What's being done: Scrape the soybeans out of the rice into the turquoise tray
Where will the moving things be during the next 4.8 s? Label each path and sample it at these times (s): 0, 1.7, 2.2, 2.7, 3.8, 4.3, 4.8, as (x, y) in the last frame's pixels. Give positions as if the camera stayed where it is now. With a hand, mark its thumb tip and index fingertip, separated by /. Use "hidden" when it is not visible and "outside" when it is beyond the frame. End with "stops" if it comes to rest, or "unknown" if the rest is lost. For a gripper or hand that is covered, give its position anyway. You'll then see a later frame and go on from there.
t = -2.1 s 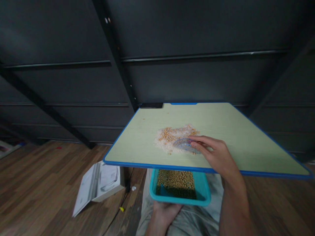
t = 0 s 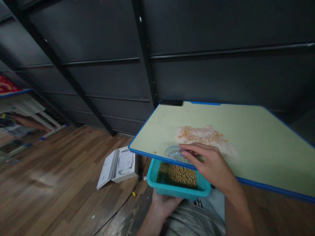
turquoise plastic tray: (179, 178) (195, 186) (178, 179) (161, 175) hidden hidden hidden
clear plastic protractor: (177, 154) (199, 106) (180, 110) (159, 113) (195, 112) (182, 123) (181, 126)
left hand: (171, 171)/(176, 162) (180, 197)/(181, 180) (158, 178)/(165, 170) (148, 174)/(151, 170) unknown
right hand: (184, 153)/(177, 149) (203, 105)/(201, 103) (182, 109)/(179, 107) (163, 112)/(159, 112) (199, 111)/(194, 108) (185, 120)/(181, 120) (186, 122)/(181, 123)

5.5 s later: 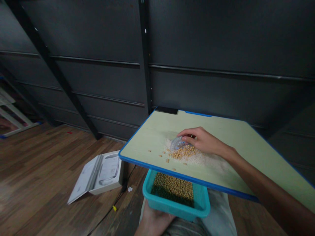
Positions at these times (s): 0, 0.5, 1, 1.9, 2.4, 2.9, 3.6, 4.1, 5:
turquoise plastic tray: (176, 192) (174, 191) (180, 196) (189, 201) stops
clear plastic protractor: (179, 144) (181, 145) (193, 150) (194, 164) (190, 164) (188, 167) (193, 165) (192, 163) (185, 167)
left hand: (164, 189)/(168, 180) (161, 190)/(165, 181) (166, 193)/(171, 184) (176, 189)/(182, 179) (175, 186)/(182, 177) (176, 187)/(182, 178) (178, 186)/(184, 176) (177, 185)/(185, 178) (180, 183)/(186, 174)
right hand: (184, 138)/(177, 139) (188, 140)/(180, 139) (204, 150)/(198, 144) (201, 164)/(194, 157) (199, 165)/(191, 157) (197, 166)/(189, 161) (201, 165)/(194, 159) (199, 163)/(192, 157) (193, 165)/(184, 159)

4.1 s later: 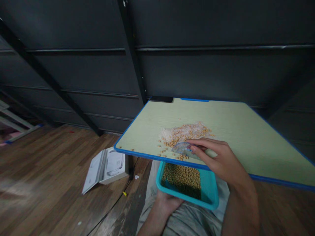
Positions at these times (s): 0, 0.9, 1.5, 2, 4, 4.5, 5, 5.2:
turquoise plastic tray: (187, 183) (187, 183) (187, 182) (187, 183) (179, 184) (172, 181) (166, 180) (154, 178)
clear plastic protractor: (185, 149) (178, 154) (177, 153) (178, 151) (172, 148) (165, 153) (160, 150) (147, 146)
left hand: (175, 171)/(182, 164) (177, 168)/(183, 160) (176, 169)/(181, 161) (175, 168)/(182, 159) (164, 173)/(173, 165) (158, 169)/(167, 160) (153, 171)/(162, 162) (142, 175)/(150, 168)
right hand: (193, 149)/(185, 144) (186, 151)/(177, 146) (186, 151)/(177, 147) (186, 149)/(177, 145) (179, 148)/(171, 142) (174, 151)/(164, 147) (167, 149)/(159, 143) (153, 145)/(147, 140)

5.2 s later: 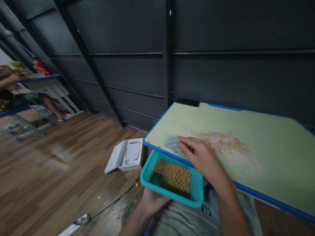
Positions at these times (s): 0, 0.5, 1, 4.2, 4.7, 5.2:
turquoise plastic tray: (172, 178) (158, 170) (185, 184) hidden hidden hidden
clear plastic protractor: (174, 145) (156, 141) (205, 141) (203, 151) (197, 153) (190, 149)
left hand: (162, 171)/(170, 167) (150, 167)/(156, 164) (172, 172)/(183, 172) unknown
right hand: (181, 145)/(175, 139) (158, 136)/(152, 132) (217, 143)/(211, 136) (212, 151)/(205, 145) (205, 153)/(196, 146) (199, 151)/(190, 143)

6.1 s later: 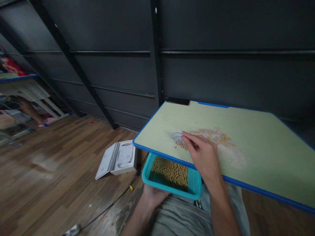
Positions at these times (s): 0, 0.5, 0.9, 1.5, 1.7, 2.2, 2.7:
turquoise plastic tray: (172, 175) (172, 175) (171, 174) (173, 175) (177, 179) (190, 186) (186, 184)
clear plastic protractor: (180, 138) (173, 141) (168, 145) (168, 149) (181, 144) (199, 138) (173, 142)
left hand: (158, 166)/(170, 163) (157, 165)/(170, 161) (157, 164)/(169, 160) (158, 166)/(171, 162) (163, 169)/(175, 166) (177, 175)/(185, 169) (175, 167)/(185, 162)
right hand: (186, 139)/(180, 133) (180, 141)/(175, 136) (175, 144)/(171, 139) (176, 148)/(172, 143) (189, 144)/(186, 139) (209, 139)/(205, 135) (181, 147)/(176, 138)

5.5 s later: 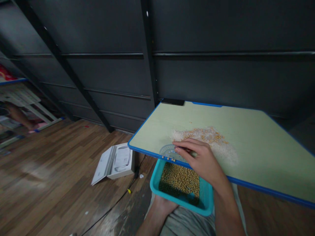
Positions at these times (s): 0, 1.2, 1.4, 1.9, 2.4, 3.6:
clear plastic protractor: (171, 152) (180, 152) (181, 153) (186, 147) (190, 143) (188, 145)
right hand: (178, 150)/(171, 146) (188, 149)/(182, 146) (188, 151)/(181, 147) (193, 146)/(187, 143) (199, 143)/(193, 140) (195, 145)/(189, 141)

